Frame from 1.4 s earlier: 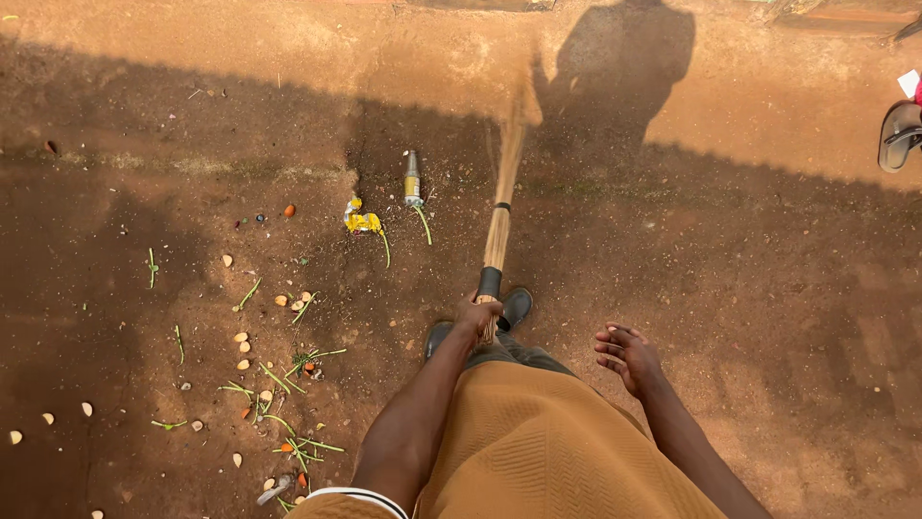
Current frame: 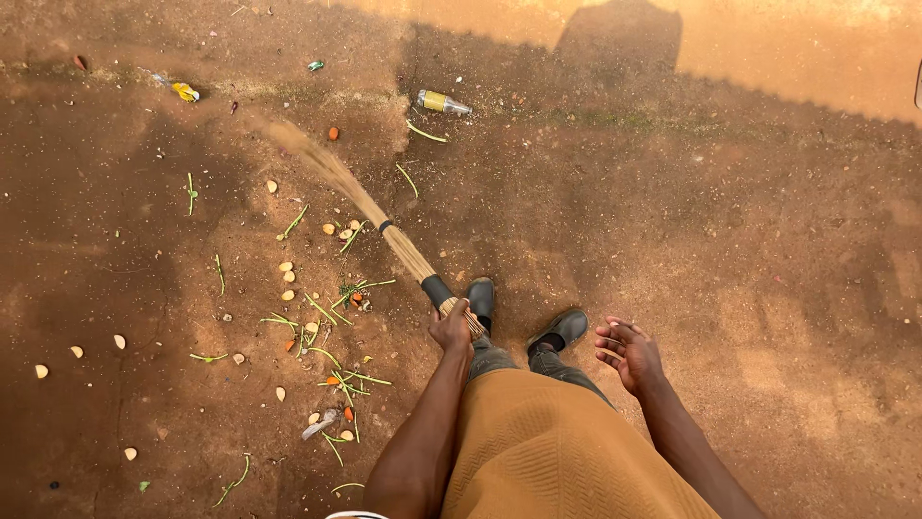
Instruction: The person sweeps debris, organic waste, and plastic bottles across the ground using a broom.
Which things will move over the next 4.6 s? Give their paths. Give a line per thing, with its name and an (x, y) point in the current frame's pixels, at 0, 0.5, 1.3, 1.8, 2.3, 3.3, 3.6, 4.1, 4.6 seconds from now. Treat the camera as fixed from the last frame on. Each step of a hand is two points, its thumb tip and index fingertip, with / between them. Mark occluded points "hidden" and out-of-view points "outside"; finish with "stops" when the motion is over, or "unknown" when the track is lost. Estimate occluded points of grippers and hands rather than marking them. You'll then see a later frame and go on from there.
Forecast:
straw hand broom: (386, 228) (430, 251) (375, 241) (488, 232) (450, 201) (566, 202) (531, 193) (507, 117) (457, 125)
small plastic bottle with yellow label: (442, 102) (442, 102) (442, 102) (442, 102) (442, 102) (442, 102) (442, 102) (426, 22) (410, 10)
thick curved green stem: (425, 134) (425, 134) (425, 134) (425, 134) (326, 112) (326, 100) stops
thin curved green stem: (408, 179) (408, 179) (356, 196) (363, 190) stops
orange palm nut: (333, 133) (333, 133) (318, 146) (283, 145) stops
left hand: (461, 306)/(438, 301) (461, 310)/(460, 316) (446, 297)/(445, 300) (473, 304)/(467, 302) (483, 306)/(471, 301) (532, 283)/(530, 272) (469, 255)/(467, 254) (451, 169)/(456, 175) (426, 165)/(431, 174)
right hand: (616, 325)/(610, 320) (604, 309)/(597, 304) (602, 314)/(596, 308) (605, 321)/(599, 316) (618, 336)/(612, 333) (522, 262)/(517, 267) (500, 253)/(501, 257) (550, 231)/(566, 193) (538, 212)/(537, 176)

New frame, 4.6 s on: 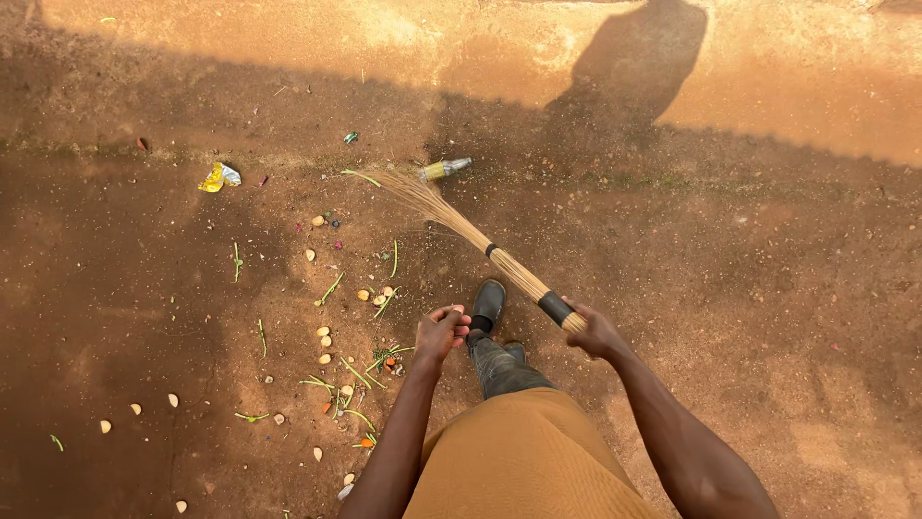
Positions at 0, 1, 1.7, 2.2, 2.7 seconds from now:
straw hand broom: (490, 249) (567, 230) (591, 241) (532, 234) (497, 255)
small plastic bottle with yellow label: (444, 169) (380, 138) (372, 148) stops
left hand: (460, 309)/(465, 313) (442, 304)/(448, 308) (431, 291)/(445, 293) (422, 297)/(435, 295) (439, 295)/(452, 295)
right hand: (573, 343)/(571, 300) (546, 332)/(574, 309) (565, 319)/(583, 309) (572, 359)/(585, 317) (573, 345)/(571, 303)

